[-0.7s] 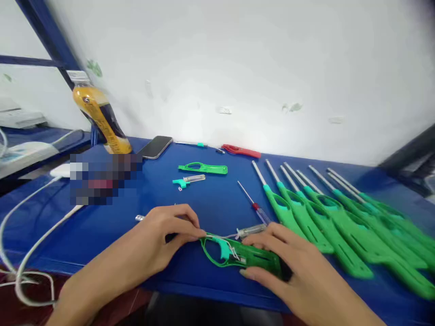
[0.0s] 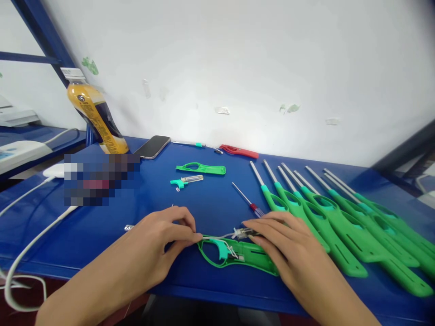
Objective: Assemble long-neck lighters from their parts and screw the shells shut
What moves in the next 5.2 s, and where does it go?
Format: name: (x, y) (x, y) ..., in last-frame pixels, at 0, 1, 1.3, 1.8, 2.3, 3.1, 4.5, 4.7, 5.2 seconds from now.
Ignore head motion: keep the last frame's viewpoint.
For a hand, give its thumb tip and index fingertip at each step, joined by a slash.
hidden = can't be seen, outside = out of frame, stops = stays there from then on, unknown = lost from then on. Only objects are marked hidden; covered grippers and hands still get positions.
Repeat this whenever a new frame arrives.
clear lighter fuel tank: (247, 233) (246, 245) (245, 246) (246, 245) (245, 245) (245, 245) (246, 243) stops
left hand: (192, 231)/(205, 248) (190, 231)/(201, 248) (189, 231)/(202, 250) (201, 233)/(215, 236) (200, 234)/(214, 246) (199, 257)/(215, 255) (212, 258)/(229, 252) (212, 256)/(232, 245) (213, 257)/(233, 247)
right hand: (257, 235)/(242, 225) (263, 246)/(245, 243) (262, 249)/(244, 244) (264, 250)/(243, 242) (261, 250)/(245, 244) (259, 251)/(243, 244) (273, 245)/(248, 241) (273, 244)/(247, 238) (278, 249)/(245, 240)

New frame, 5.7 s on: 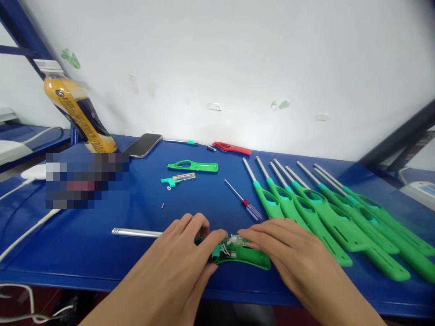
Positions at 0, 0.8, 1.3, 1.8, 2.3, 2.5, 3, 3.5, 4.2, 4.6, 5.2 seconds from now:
green long-neck lighter: (225, 252) (226, 252) (227, 252) (228, 250) (214, 250) (212, 248) (208, 250) (211, 256) (213, 249) stops
green lighter shell half: (194, 166) (194, 166) (194, 166) (194, 166) (194, 166) (194, 166) (214, 145) (232, 251) (226, 247) stops
clear lighter fuel tank: (239, 240) (238, 245) (238, 246) (244, 247) (246, 249) (246, 249) (246, 249) hidden hidden hidden hidden
left hand: (203, 255)/(227, 237) (204, 255)/(224, 252) (202, 256)/(227, 250) (202, 254)/(223, 249) (174, 231)/(202, 225) (161, 219)/(182, 216) (154, 212)/(175, 213) (183, 231)/(205, 230) (176, 231)/(194, 235) (178, 232)/(194, 236) (179, 230)/(189, 243)
right hand: (264, 240)/(238, 235) (257, 248)/(236, 244) (257, 246)/(235, 247) (250, 248)/(235, 235) (227, 191)/(215, 180) (209, 173)/(202, 160) (229, 157)/(219, 145) (268, 247)/(250, 229) (236, 255)/(228, 233) (234, 257)/(227, 236) (232, 257)/(226, 234)

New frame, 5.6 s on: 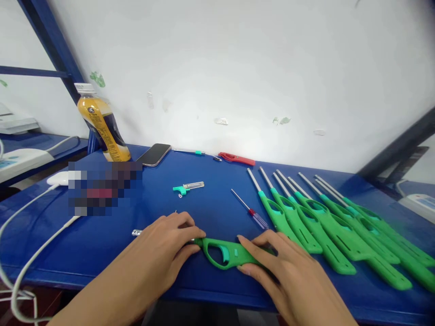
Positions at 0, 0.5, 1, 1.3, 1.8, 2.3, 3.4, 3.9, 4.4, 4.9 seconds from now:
green long-neck lighter: (225, 254) (223, 250) (234, 253) (238, 257) (242, 264) (234, 264) (212, 240) stops
green lighter shell half: (236, 254) (234, 251) (246, 257) (249, 259) hidden hidden hidden hidden hidden hidden
screwdriver with red and clear handle: (251, 212) (251, 212) (251, 212) (251, 212) (251, 212) (251, 212) (251, 212) (252, 212) (242, 199) (236, 193)
left hand: (192, 239)/(206, 237) (185, 238)/(193, 239) (188, 232)/(221, 231) (184, 241)/(227, 241) (188, 257)/(232, 252) (216, 246)/(214, 267) (193, 224)/(200, 230) (190, 219)/(197, 226) (177, 203)/(182, 198) (174, 209)/(174, 215)
right hand: (244, 261)/(236, 238) (248, 259)/(238, 243) (254, 268)/(246, 248) (256, 270)/(249, 269) (263, 279)/(265, 307) (240, 273)/(239, 265) (263, 232)/(250, 227) (261, 230)/(250, 223) (249, 211)/(239, 208) (228, 195)/(228, 198)

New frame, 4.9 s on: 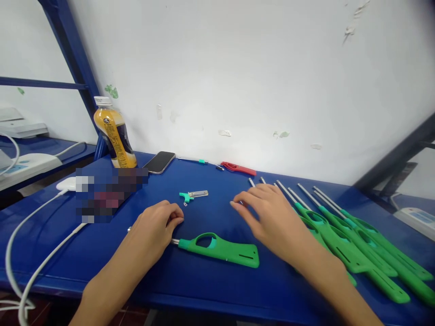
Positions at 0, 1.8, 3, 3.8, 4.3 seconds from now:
green long-neck lighter: (213, 248) (213, 248) (206, 243) (202, 245) (201, 245)
screwdriver with red and clear handle: (241, 203) (291, 243) (320, 252) (305, 247) (302, 244)
small screw: hidden (226, 226) (259, 260) hidden hidden
left hand: (180, 217)/(180, 223) (231, 217)/(227, 226) (257, 255)/(261, 243) (253, 248)/(268, 244) (252, 249)/(270, 249)
right hand: (234, 204)/(233, 207) (309, 247)/(310, 249) (334, 248)/(338, 241) (303, 248)/(301, 239) (304, 244)/(300, 233)

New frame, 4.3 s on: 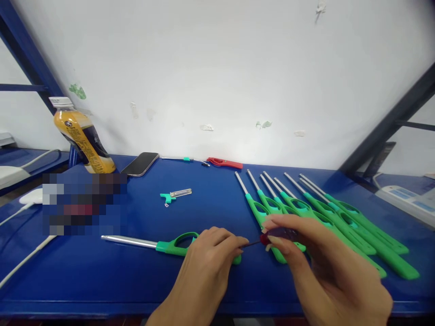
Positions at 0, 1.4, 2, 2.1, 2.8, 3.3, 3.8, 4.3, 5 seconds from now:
green long-neck lighter: (186, 245) (188, 246) (180, 254) (179, 254) (181, 251) stops
screwdriver with red and clear handle: (266, 239) (266, 239) (250, 232) (248, 240) (251, 228) (253, 226) (252, 227) (253, 225) (251, 229)
left hand: (234, 245)/(250, 243) (235, 249)/(257, 243) (225, 261)/(240, 252) (226, 260)/(240, 257) (232, 260)/(244, 247) stops
right hand: (275, 236)/(269, 226) (276, 236)/(271, 213) (244, 234)/(240, 215) (236, 236)/(232, 221) (257, 226)/(251, 199) (255, 223)/(257, 199) (257, 228)/(252, 204) (256, 224)/(256, 201) (257, 229)/(249, 210)

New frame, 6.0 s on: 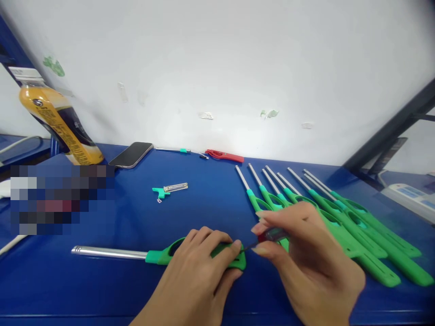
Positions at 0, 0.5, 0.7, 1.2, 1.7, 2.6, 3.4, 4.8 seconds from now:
green long-neck lighter: (174, 253) (174, 253) (174, 253) (174, 253) (174, 253) (174, 253) (173, 252) (241, 249)
screwdriver with red and clear handle: (263, 236) (260, 236) (262, 233) (261, 235) (263, 238) (262, 240) (262, 239) (424, 246)
left hand: (230, 263)/(244, 249) (233, 264)/(246, 251) (231, 262)/(245, 250) (231, 262)/(245, 249) (232, 264)/(244, 249) (232, 262)/(245, 249) (231, 262)/(246, 249) outside
right hand: (261, 236)/(262, 213) (266, 236)/(255, 212) (260, 234)/(261, 215) (259, 236)/(260, 218) (270, 233)/(264, 220) (264, 237)/(261, 225) (261, 238)/(262, 221) outside

